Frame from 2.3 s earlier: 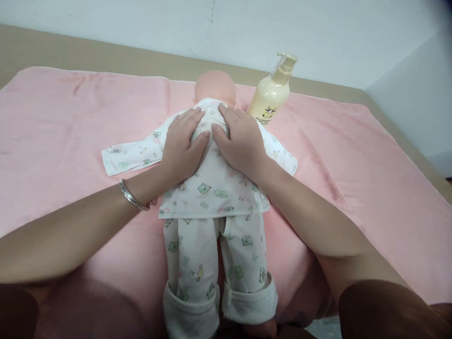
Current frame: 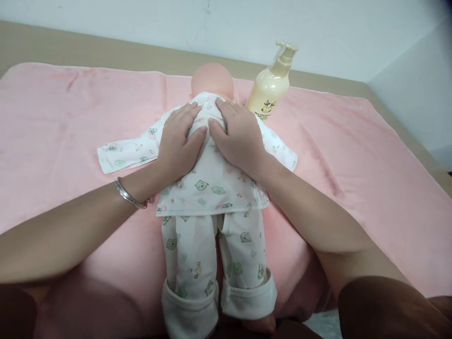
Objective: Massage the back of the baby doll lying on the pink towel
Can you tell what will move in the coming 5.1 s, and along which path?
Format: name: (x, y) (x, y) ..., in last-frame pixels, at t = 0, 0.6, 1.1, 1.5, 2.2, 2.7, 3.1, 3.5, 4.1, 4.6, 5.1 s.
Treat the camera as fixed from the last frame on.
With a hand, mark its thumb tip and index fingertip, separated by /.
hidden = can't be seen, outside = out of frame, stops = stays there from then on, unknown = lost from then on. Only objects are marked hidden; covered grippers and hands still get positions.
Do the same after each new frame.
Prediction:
left hand: (204, 126)/(209, 109) (201, 126)/(200, 106) (201, 126)/(206, 117) (205, 133)/(208, 125) (199, 121)/(206, 117) (199, 124)/(202, 119) (198, 122)/(202, 126) (199, 122)/(201, 128) (195, 117)/(199, 122) (198, 120)/(198, 130) (199, 120)/(204, 117)
right hand: (213, 117)/(212, 103) (210, 123)/(214, 106) (211, 123)/(217, 113) (213, 120)/(218, 104) (211, 125)/(215, 110) (209, 123)/(213, 105) (211, 125)/(214, 118) (210, 124)/(218, 125) (212, 124)/(216, 129) (212, 120)/(218, 133) (209, 122)/(209, 124)

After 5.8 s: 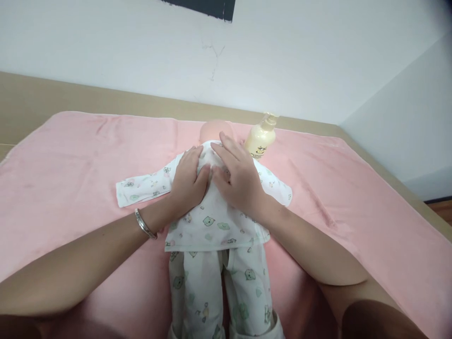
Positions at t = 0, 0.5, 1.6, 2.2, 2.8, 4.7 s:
left hand: (206, 164)/(208, 149) (205, 165)/(206, 151) (253, 142)/(264, 141) (249, 126)/(258, 134) (237, 87)/(251, 107) (218, 154)/(221, 149)
right hand: (216, 168)/(205, 151) (215, 165)/(213, 147) (273, 133)/(276, 108) (288, 121)/(291, 96) (261, 125)/(257, 110) (192, 208)/(182, 147)

